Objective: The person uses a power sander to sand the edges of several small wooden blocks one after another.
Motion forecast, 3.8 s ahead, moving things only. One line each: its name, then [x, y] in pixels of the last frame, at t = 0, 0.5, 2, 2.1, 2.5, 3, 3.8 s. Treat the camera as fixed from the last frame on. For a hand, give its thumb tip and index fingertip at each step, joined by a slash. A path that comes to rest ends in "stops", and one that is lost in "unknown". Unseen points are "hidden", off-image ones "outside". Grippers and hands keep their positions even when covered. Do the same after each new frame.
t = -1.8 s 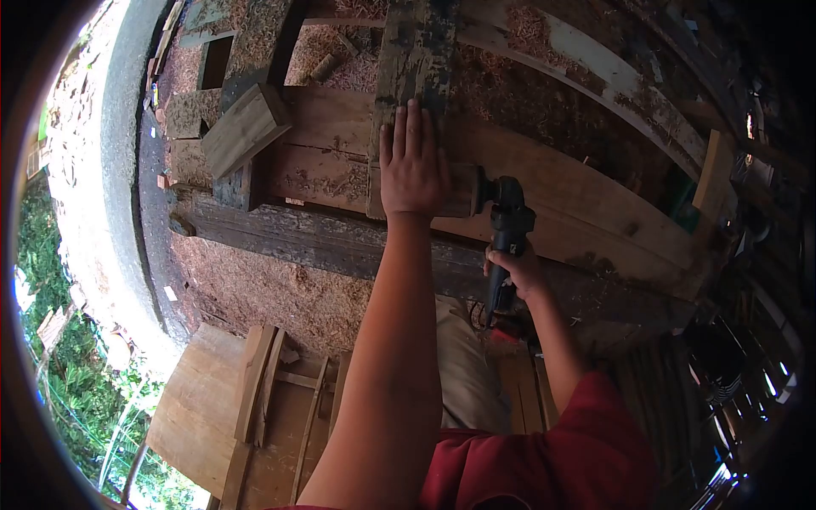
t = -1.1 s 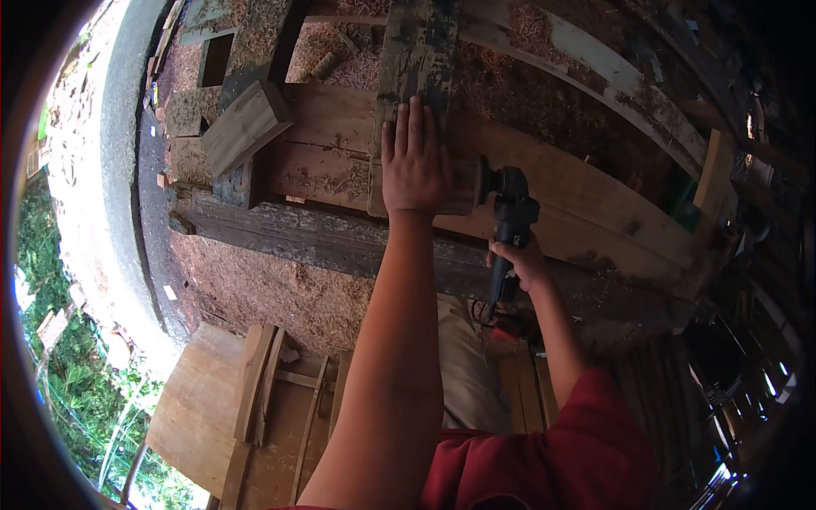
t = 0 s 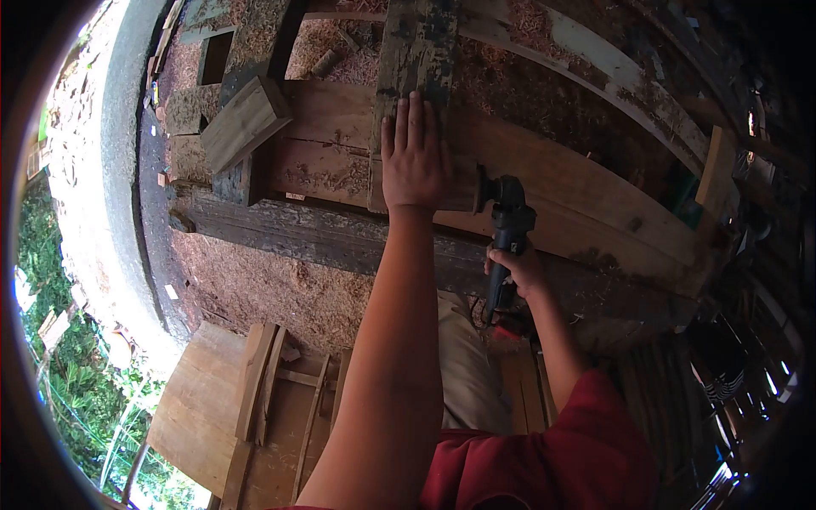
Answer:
black power sander with round disc: [510, 231] [512, 220] [514, 213] [514, 213] [533, 208] [540, 286] [538, 304]
small wooden block: hidden hidden hidden hidden [453, 185] [449, 197] [442, 258]
right hand: [490, 254]/[496, 241] [493, 244]/[496, 230] [493, 238]/[497, 225] [494, 237]/[498, 224] [510, 230]/[512, 217] [517, 306]/[522, 293] [518, 327]/[522, 308]

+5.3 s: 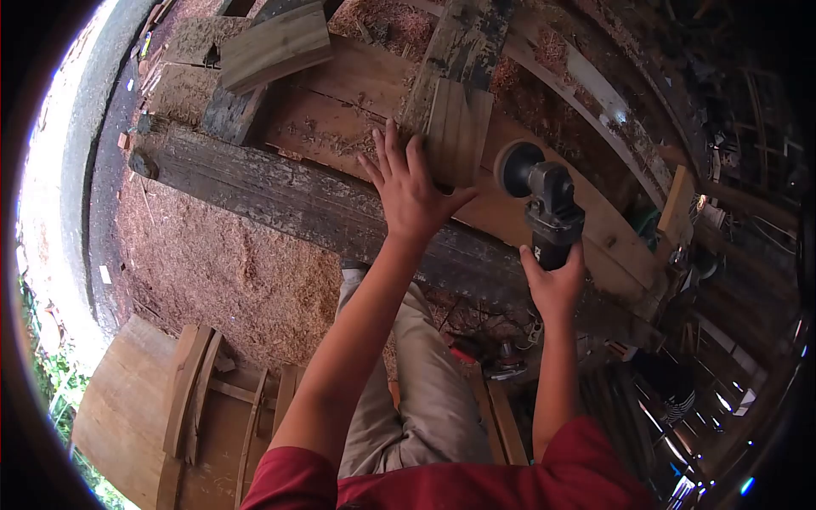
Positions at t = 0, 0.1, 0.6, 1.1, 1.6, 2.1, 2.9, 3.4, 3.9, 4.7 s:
black power sander with round disc: [553, 212] [558, 213] [513, 199] [501, 181] [501, 173] [511, 137] [512, 154] [508, 142] [511, 148] [509, 183]
small wooden block: [456, 131] [450, 128] [420, 142] [420, 142] [419, 143] [419, 145] [424, 143] [422, 148] [420, 149] [428, 146]
left hand: [468, 188]/[416, 131] [459, 185]/[413, 131] [408, 200]/[369, 135] [393, 164]/[384, 166] [393, 165]/[380, 161] [392, 164]/[378, 161] [395, 163]/[366, 150] [395, 163]/[373, 141] [392, 163]/[367, 134] [398, 165]/[377, 138]
right hand: [525, 249]/[554, 224] [532, 247]/[559, 228] [501, 238]/[525, 217] [499, 224]/[521, 201] [496, 220]/[519, 197] [504, 186]/[527, 161] [508, 204]/[531, 176] [503, 193]/[526, 167] [505, 200]/[526, 173] [510, 229]/[532, 203]

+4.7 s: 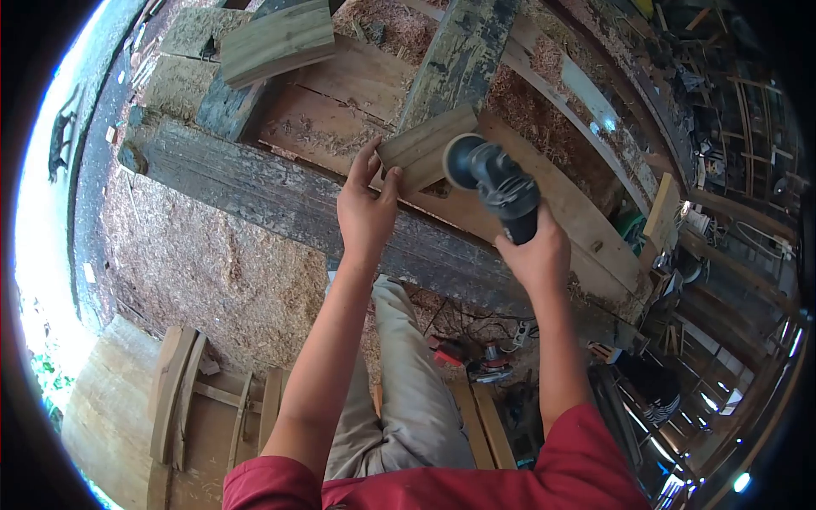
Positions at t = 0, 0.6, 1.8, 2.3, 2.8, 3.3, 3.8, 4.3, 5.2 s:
black power sander with round disc: [505, 189] [556, 226] [511, 184] [508, 166] [498, 157] [486, 160] [484, 180] [502, 179] [572, 303]
small wooden block: [427, 149] [405, 138] [428, 152] [422, 153] [420, 155] [416, 158] [417, 154] [425, 152] [523, 189]
left hand: [396, 167]/[376, 140] [368, 127]/[335, 102] [403, 194]/[366, 118] [406, 194]/[352, 120] [404, 193]/[347, 122] [403, 193]/[350, 122] [406, 193]/[352, 122] [405, 192]/[360, 122] [504, 223]/[518, 190]
right hand: [505, 233]/[527, 208] [545, 265]/[565, 248] [508, 232]/[529, 209] [501, 214]/[523, 193] [494, 206]/[517, 183] [485, 206]/[507, 185] [488, 225]/[512, 200] [501, 225]/[524, 199] [553, 319]/[563, 307]

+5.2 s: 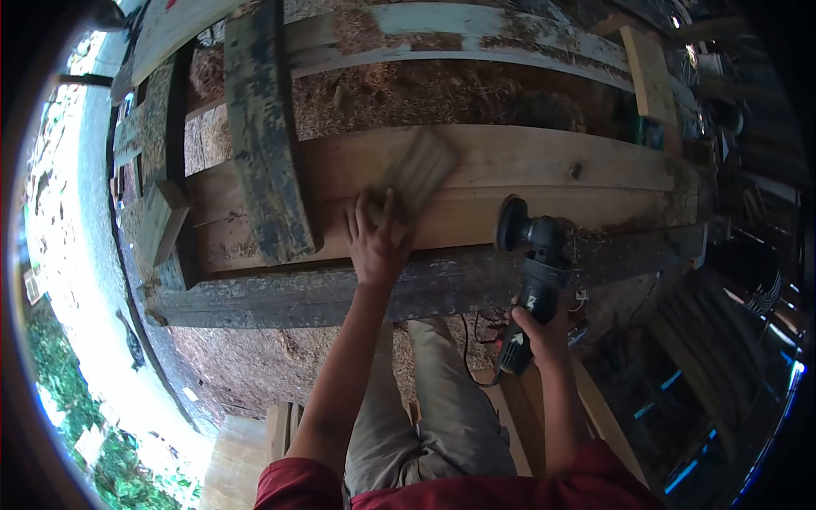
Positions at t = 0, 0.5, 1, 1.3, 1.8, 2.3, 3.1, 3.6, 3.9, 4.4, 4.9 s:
black power sander with round disc: [541, 275] [484, 272] [347, 282] [328, 290] [436, 268] [418, 256] [395, 245] [395, 242] [389, 221] stops
small wooden block: [158, 222] [158, 222] [158, 222] [161, 213] [298, 206] [295, 213] [302, 214] [302, 214] [301, 213] stops
left hand: [411, 226]/[393, 190] [323, 286]/[317, 268] [201, 270]/[164, 253] [174, 233]/[136, 200] [304, 239]/[278, 174] [282, 208]/[265, 178] [278, 180]/[251, 152] [276, 180]/[251, 154] unknown
right hand: [514, 309]/[533, 283] [452, 320]/[467, 287] [342, 339]/[344, 317] [322, 341]/[325, 312] [406, 311]/[415, 289] [396, 281]/[407, 266] [377, 271]/[386, 258] [377, 265]/[385, 255] [370, 247]/[380, 238] [376, 245]/[383, 235] [376, 251]/[383, 243]

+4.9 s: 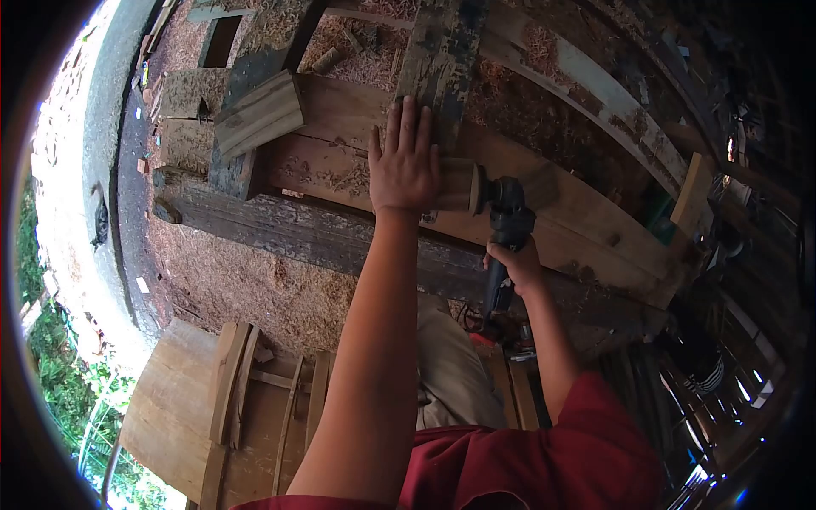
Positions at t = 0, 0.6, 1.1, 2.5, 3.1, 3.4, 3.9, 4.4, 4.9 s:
black power sander with round disc: [510, 231] [511, 222] [511, 212] [507, 236] [505, 226] [508, 225] [507, 220] [510, 211] [510, 206]
right hand: [488, 246]/[493, 241] [491, 237]/[496, 231] [493, 228]/[497, 222] [487, 250]/[491, 247] [486, 241]/[489, 239] [489, 240]/[491, 238] [487, 236]/[489, 232] [488, 226]/[491, 222] [491, 222]/[493, 214]

